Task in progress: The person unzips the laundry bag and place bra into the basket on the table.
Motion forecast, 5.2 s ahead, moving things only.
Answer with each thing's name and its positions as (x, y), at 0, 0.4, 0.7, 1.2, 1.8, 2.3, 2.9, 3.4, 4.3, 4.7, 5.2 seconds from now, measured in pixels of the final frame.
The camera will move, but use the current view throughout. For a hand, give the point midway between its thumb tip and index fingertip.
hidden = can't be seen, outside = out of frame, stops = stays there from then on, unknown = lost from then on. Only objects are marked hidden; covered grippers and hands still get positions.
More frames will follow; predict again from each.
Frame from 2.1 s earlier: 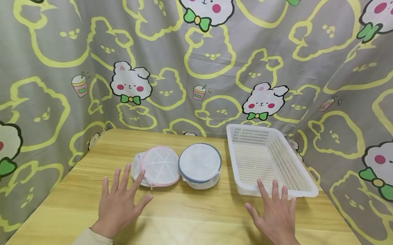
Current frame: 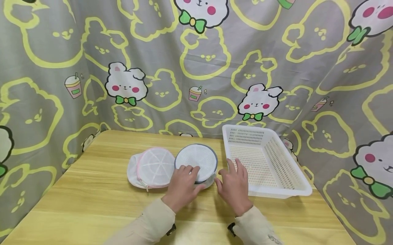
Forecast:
white mesh laundry bag with blue trim: (196, 166) (196, 166) (196, 166) (196, 168) (197, 169) (196, 170) (193, 172) (192, 173) (191, 175) stops
left hand: (202, 178) (204, 181) (202, 180) (198, 181) (201, 182) (200, 184) (197, 187) (194, 188) (185, 190) (180, 187) (179, 184)
right hand: (218, 179) (216, 180) (215, 180) (212, 183) (207, 189) (209, 190) (212, 190) (214, 189) (215, 189) (215, 188) (213, 192)

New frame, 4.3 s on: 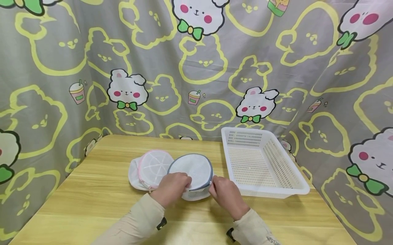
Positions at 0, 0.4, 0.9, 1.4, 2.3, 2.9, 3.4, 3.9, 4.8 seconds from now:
left hand: (185, 190) (180, 188) (180, 184) (195, 194) (195, 194) (192, 194) (189, 195) (185, 195) (178, 194)
right hand: (215, 189) (215, 189) (213, 192) (208, 196) (207, 199) (212, 194) (214, 191) stops

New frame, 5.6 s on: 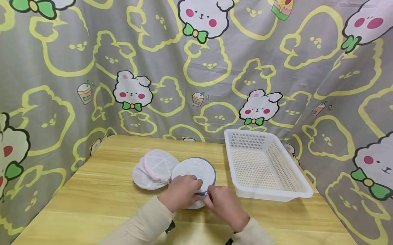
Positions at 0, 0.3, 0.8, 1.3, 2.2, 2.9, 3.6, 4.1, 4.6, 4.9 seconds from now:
left hand: (199, 196) (199, 196) (198, 196) (195, 197) (189, 197) (181, 198) (190, 196) stops
right hand: (211, 200) (209, 202) (209, 202) (212, 200) (217, 196) (221, 193) (217, 199) (209, 203) stops

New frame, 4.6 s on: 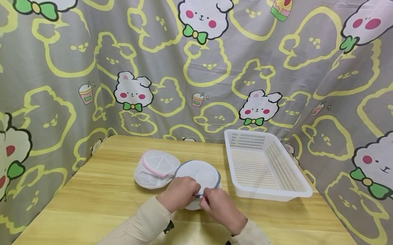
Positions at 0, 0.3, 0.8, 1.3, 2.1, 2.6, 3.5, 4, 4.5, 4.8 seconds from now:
left hand: (192, 197) (192, 198) (190, 198) (189, 197) (184, 195) (191, 195) (195, 197) (192, 197) (190, 197) (188, 197)
right hand: (206, 203) (208, 203) (212, 201) (216, 199) (220, 194) (214, 199) (209, 201) (213, 200) (217, 198) (219, 197)

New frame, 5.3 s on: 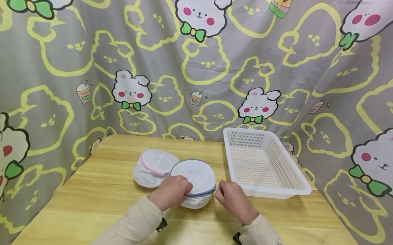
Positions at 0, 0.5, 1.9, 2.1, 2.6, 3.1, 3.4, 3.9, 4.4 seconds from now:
left hand: (183, 197) (180, 198) (196, 200) (200, 198) (204, 195) (188, 194) (171, 197) (171, 208) (178, 206)
right hand: (222, 195) (223, 194) (211, 193) (207, 194) (206, 194) (206, 196) (206, 197) stops

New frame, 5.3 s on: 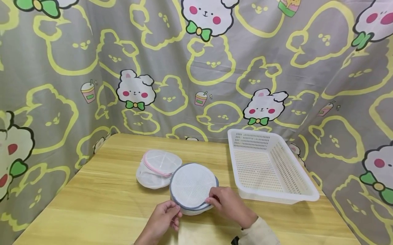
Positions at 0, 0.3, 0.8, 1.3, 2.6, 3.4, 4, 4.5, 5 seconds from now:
left hand: (181, 211) (181, 214) (181, 217) (182, 219) (181, 223) stops
right hand: (208, 204) (209, 200) (210, 195) (211, 191) (215, 176) (218, 168) (220, 163) (220, 159) (218, 159)

